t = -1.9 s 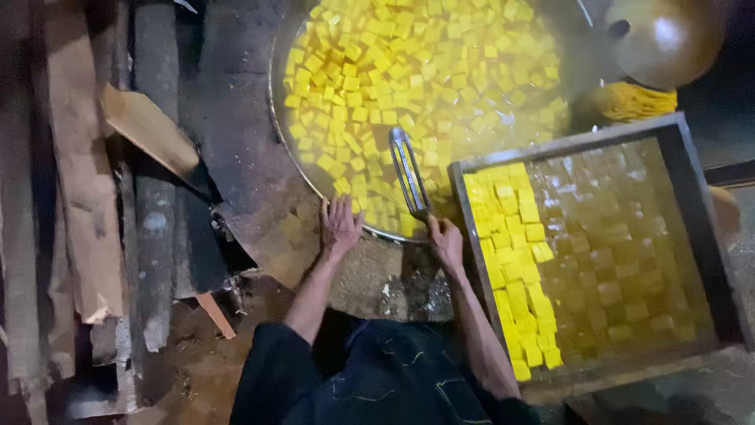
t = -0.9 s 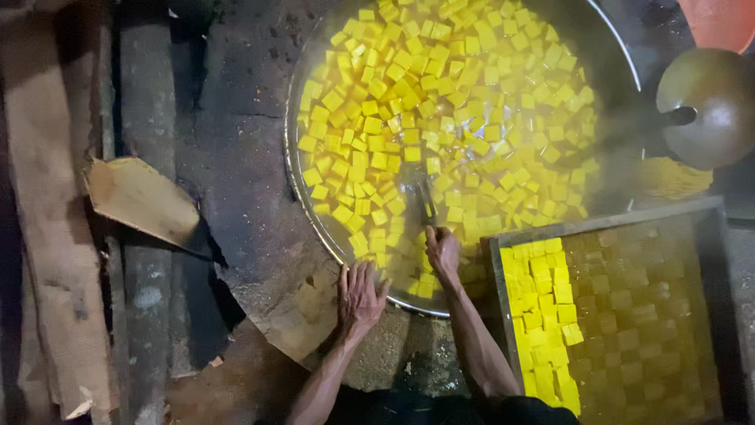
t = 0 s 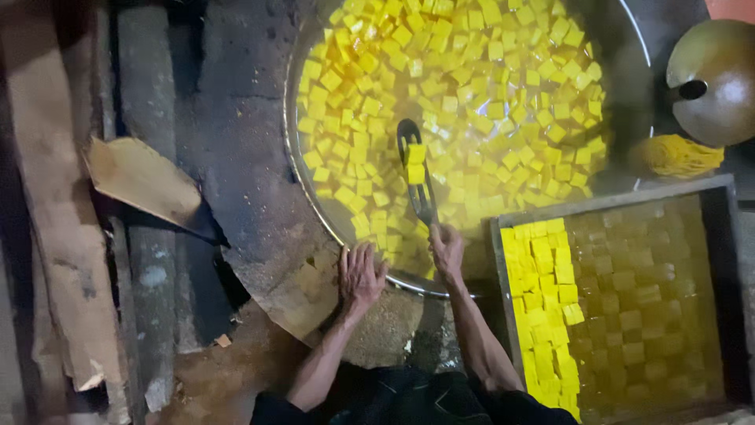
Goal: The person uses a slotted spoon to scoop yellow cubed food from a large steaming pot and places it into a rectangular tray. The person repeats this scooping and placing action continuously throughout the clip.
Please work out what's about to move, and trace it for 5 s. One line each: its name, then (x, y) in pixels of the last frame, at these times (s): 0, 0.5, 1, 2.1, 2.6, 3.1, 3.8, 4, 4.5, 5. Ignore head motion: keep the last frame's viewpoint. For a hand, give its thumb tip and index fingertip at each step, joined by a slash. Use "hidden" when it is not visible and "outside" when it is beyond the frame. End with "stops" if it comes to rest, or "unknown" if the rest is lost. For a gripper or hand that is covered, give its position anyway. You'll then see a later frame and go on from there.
slotted metal spatula: (418, 177) (423, 192) (404, 147) (614, 405) outside (629, 415) (435, 221) (438, 202) (430, 185) (431, 166)
scoop of yellow tofu cubes: (415, 164) (414, 171) (395, 109) (589, 383) hidden hidden hidden hidden hidden hidden
left hand: (387, 262)/(372, 244) (385, 263)/(370, 245) (378, 261)/(365, 245) (524, 349)/(525, 335) (609, 404)/(619, 393) (526, 392)/(534, 379) (404, 267)/(386, 243) (403, 267)/(385, 241) stops
right hand: (434, 228)/(435, 229) (430, 214)/(434, 220) (424, 193)/(420, 194) outside outside outside (453, 257)/(459, 262) (446, 229)/(454, 231) (444, 216)/(451, 221) (440, 196)/(444, 199)

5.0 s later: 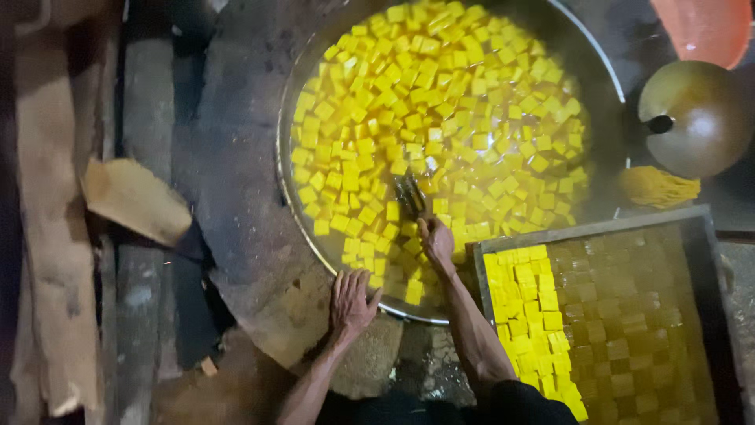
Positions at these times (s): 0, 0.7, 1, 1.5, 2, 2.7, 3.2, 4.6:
slotted metal spatula: (410, 195) (530, 276) (631, 424) outside outside (597, 388) (427, 224) (405, 199)
scoop of yellow tofu cubes: hidden (525, 237) (631, 388) outside hidden hidden hidden hidden
left hand: (381, 293)/(367, 274) (388, 287)/(384, 280) (457, 322)/(454, 315) (545, 402)/(545, 394) outside (417, 294)/(406, 278) (384, 269)/(370, 249) (393, 278)/(377, 261)
right hand: (421, 223)/(426, 226) (552, 344)/(549, 337) outside outside outside outside (446, 268)/(447, 276) (421, 228)/(429, 236)

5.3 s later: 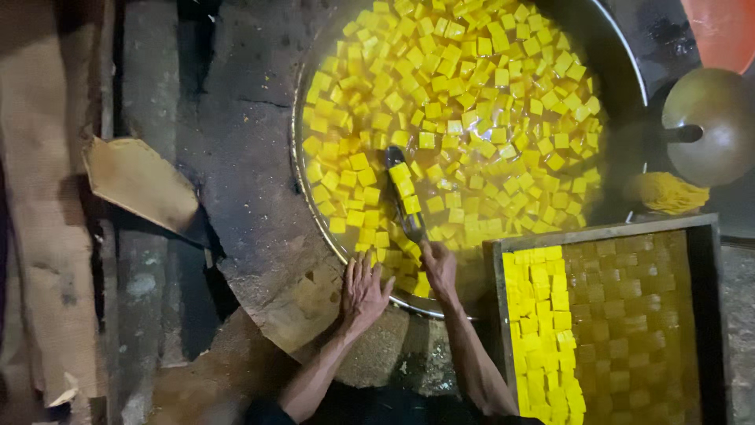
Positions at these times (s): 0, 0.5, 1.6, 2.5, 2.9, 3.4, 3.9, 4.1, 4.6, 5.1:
slotted metal spatula: (406, 198) (418, 155) (594, 303) (597, 372) (600, 418) (480, 255) (427, 185) (444, 139) (431, 134) (492, 189)
scoop of yellow tofu cubes: (405, 188) (421, 137) (579, 291) (596, 299) hidden hidden hidden hidden hidden hidden
left hand: (391, 280)/(376, 264) (392, 290)/(376, 270) (530, 357)/(529, 328) (526, 327)/(531, 306) (573, 303)/(574, 286) (407, 272)/(402, 263) (386, 273)/(368, 251) (385, 267)/(367, 246) (389, 267)/(372, 250) (396, 284)/(384, 268)
right hand: (422, 246)/(420, 252) (420, 207)/(419, 212) (577, 350)/(585, 357) outside outside (489, 322)/(481, 320) (439, 231)/(437, 243) (449, 186)/(459, 191) (435, 168)/(444, 176) (503, 254)/(495, 257)

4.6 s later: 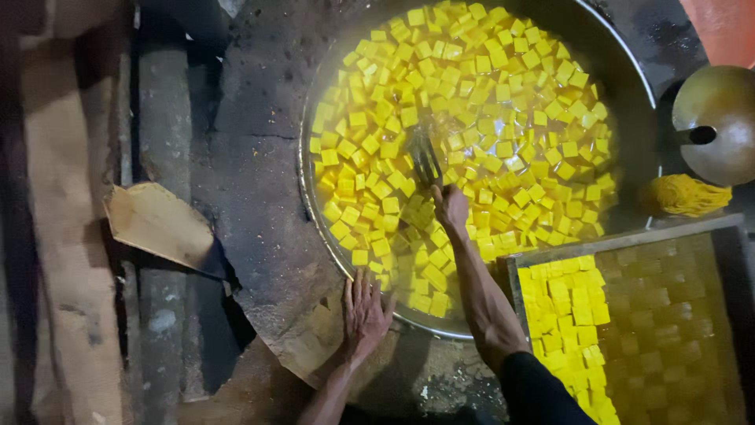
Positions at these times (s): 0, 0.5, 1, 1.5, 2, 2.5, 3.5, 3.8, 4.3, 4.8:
slotted metal spatula: (425, 157) (489, 208) (653, 418) (638, 408) (562, 339) (426, 251) (423, 208) (419, 189) (424, 195) (426, 199)
yellow tofu cube: hidden (487, 156) (652, 368) hidden hidden hidden hidden hidden hidden hidden
left hand: (392, 297)/(373, 280) (402, 314)/(388, 297) (494, 333)/(494, 319) (590, 343)/(602, 323) (436, 326)/(424, 305) (393, 320)/(374, 300) (396, 309)/(379, 291) (394, 310)/(378, 291) (397, 312)/(380, 292) (402, 312)/(380, 288)
right hand: (432, 190)/(442, 197) (509, 274)/(501, 277) outside outside (557, 414)/(546, 417) (443, 290)/(443, 299) (431, 235)/(432, 243) (429, 214)/(433, 222) (428, 213)/(428, 228) (438, 248)/(440, 248)

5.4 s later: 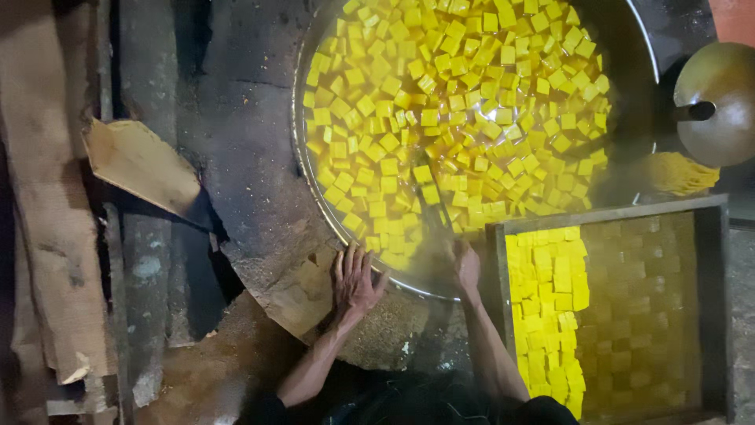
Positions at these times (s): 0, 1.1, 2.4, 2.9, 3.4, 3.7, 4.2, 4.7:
slotted metal spatula: (431, 198) (416, 208) (587, 364) (610, 384) (597, 390) (489, 246) (416, 184) (410, 152)
scoop of yellow tofu cubes: (426, 184) (412, 188) (591, 342) (576, 345) hidden hidden hidden hidden
left hand: (386, 272)/(367, 249) (384, 270)/(367, 246) (530, 332)/(540, 312) (561, 315)/(581, 305) (514, 315)/(536, 304) (387, 251)/(380, 230) (385, 247)/(369, 221) (393, 251)/(373, 226)
right hand: (448, 242)/(454, 238) (429, 235)/(434, 234) (586, 412)/(596, 416) outside outside (486, 320)/(484, 312) (423, 211)/(432, 218) (415, 176)/(417, 181)

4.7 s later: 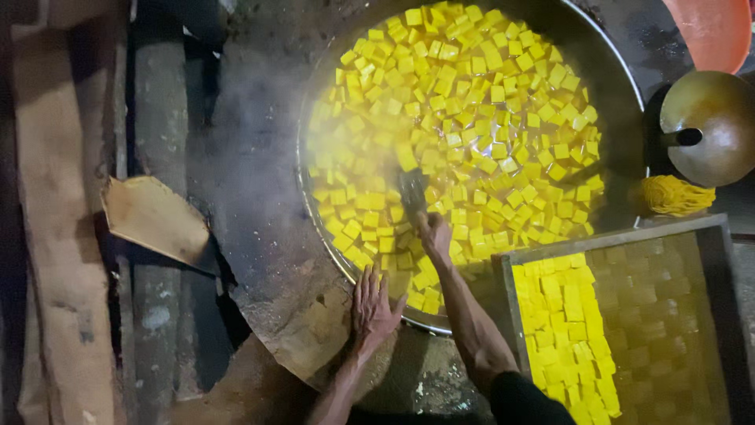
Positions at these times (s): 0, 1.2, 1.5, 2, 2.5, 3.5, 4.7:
slotted metal spatula: (413, 191) outside outside outside (488, 296) (426, 224) (435, 204)
scoop of yellow tofu cubes: (406, 157) outside outside hidden hidden hidden hidden
left hand: (407, 296)/(384, 272) (539, 381)/(543, 367) outside outside (403, 317)/(397, 299) (387, 303)/(385, 290) (385, 301)/(383, 292)
right hand: (421, 215)/(423, 219) outside outside outside (508, 365)/(506, 360) (428, 258)/(429, 265) (445, 255)/(448, 258)

